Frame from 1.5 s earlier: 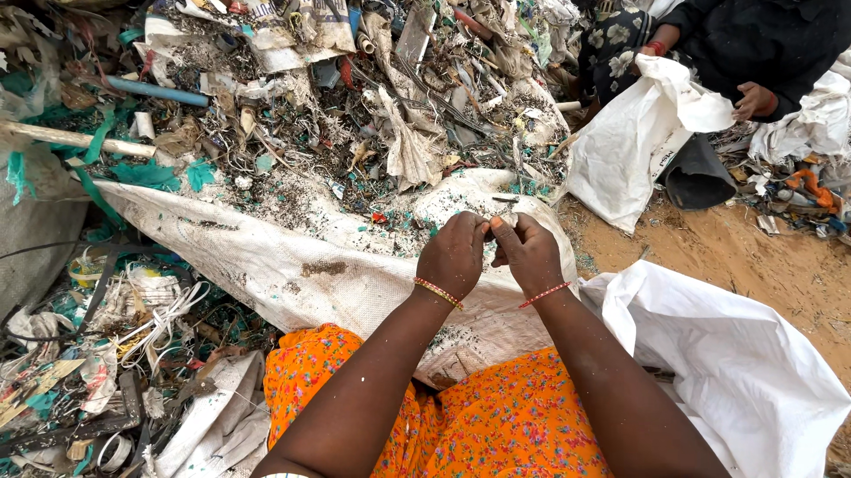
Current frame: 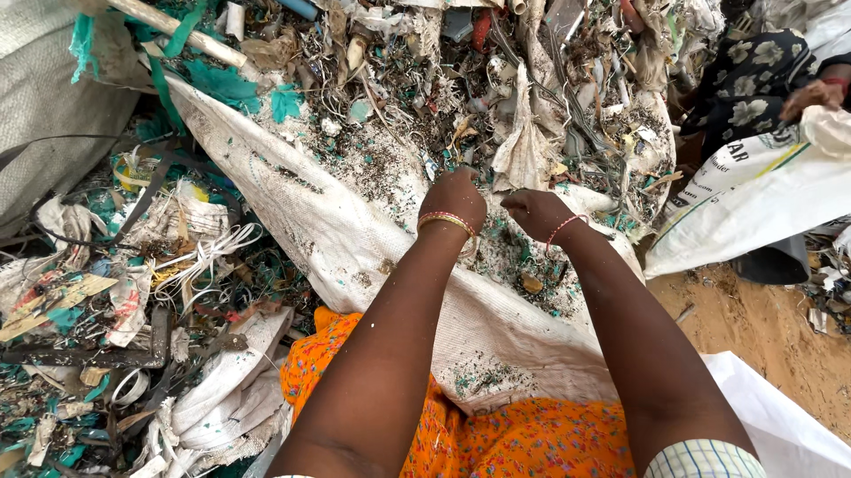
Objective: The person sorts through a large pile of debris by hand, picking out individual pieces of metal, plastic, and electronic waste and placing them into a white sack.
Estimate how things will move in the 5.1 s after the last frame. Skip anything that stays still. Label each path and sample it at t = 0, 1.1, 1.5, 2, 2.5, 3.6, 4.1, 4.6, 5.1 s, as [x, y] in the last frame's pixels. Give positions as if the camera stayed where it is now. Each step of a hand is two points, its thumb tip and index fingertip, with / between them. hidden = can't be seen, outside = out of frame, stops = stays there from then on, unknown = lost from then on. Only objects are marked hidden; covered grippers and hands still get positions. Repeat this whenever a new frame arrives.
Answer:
clear plastic bottle with orange cap: hidden hidden hidden hidden hidden [271, 211] [184, 341] stops
gray pipe fitting with metal ring: hidden [476, 173] [480, 166] [470, 168] hidden hidden hidden hidden [539, 194]
short off-white plastic pipe piece: hidden hidden hidden hidden hidden hidden hidden [569, 154] [625, 236]
left hand: [474, 195]/[474, 178] [446, 189]/[435, 174] [481, 187]/[462, 173] [471, 182]/[463, 159] [468, 184]/[461, 163] [466, 207]/[464, 205] [460, 205]/[459, 192] [468, 199]/[466, 187] [552, 212]/[529, 206]
right hand: [511, 215]/[504, 208] [483, 193]/[475, 172] [479, 201]/[473, 171] [509, 160]/[513, 138] [517, 111]/[521, 90] [412, 159]/[392, 114] [500, 102]/[507, 73] [555, 164]/[565, 155] [640, 230]/[633, 229]

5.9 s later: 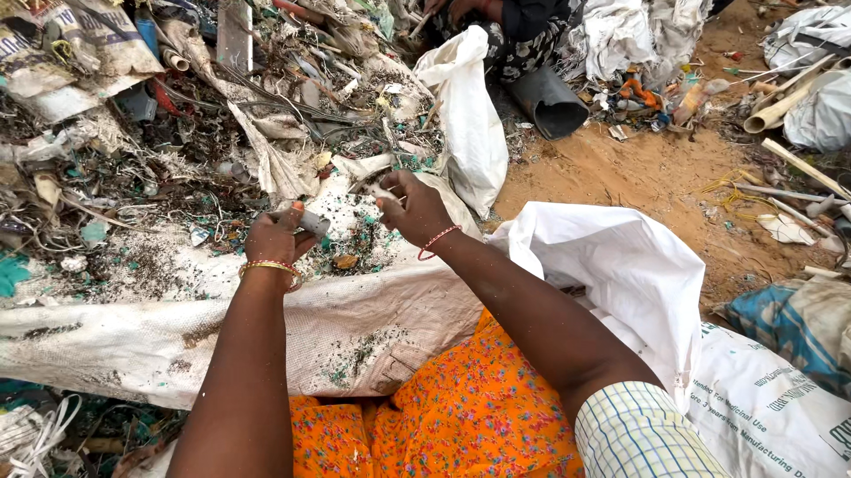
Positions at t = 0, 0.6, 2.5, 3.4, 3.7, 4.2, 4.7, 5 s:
gray pipe fitting with metal ring: [306, 220] [292, 224] [352, 206] [304, 212] [311, 213] [292, 198] [339, 209] [342, 205]
left hand: [296, 202]/[295, 213] [278, 209]/[276, 219] [238, 258]/[194, 228] [325, 226]/[307, 221] [316, 222]/[304, 224] [314, 209]/[299, 208] [347, 221]/[339, 194] [350, 219]/[344, 190]
right hand: [377, 206]/[380, 196] [364, 212]/[366, 204] [350, 215]/[349, 184] [335, 189]/[341, 189] [309, 218]/[321, 193] [365, 174]/[383, 163] [380, 181]/[388, 189] [382, 209]/[393, 177]

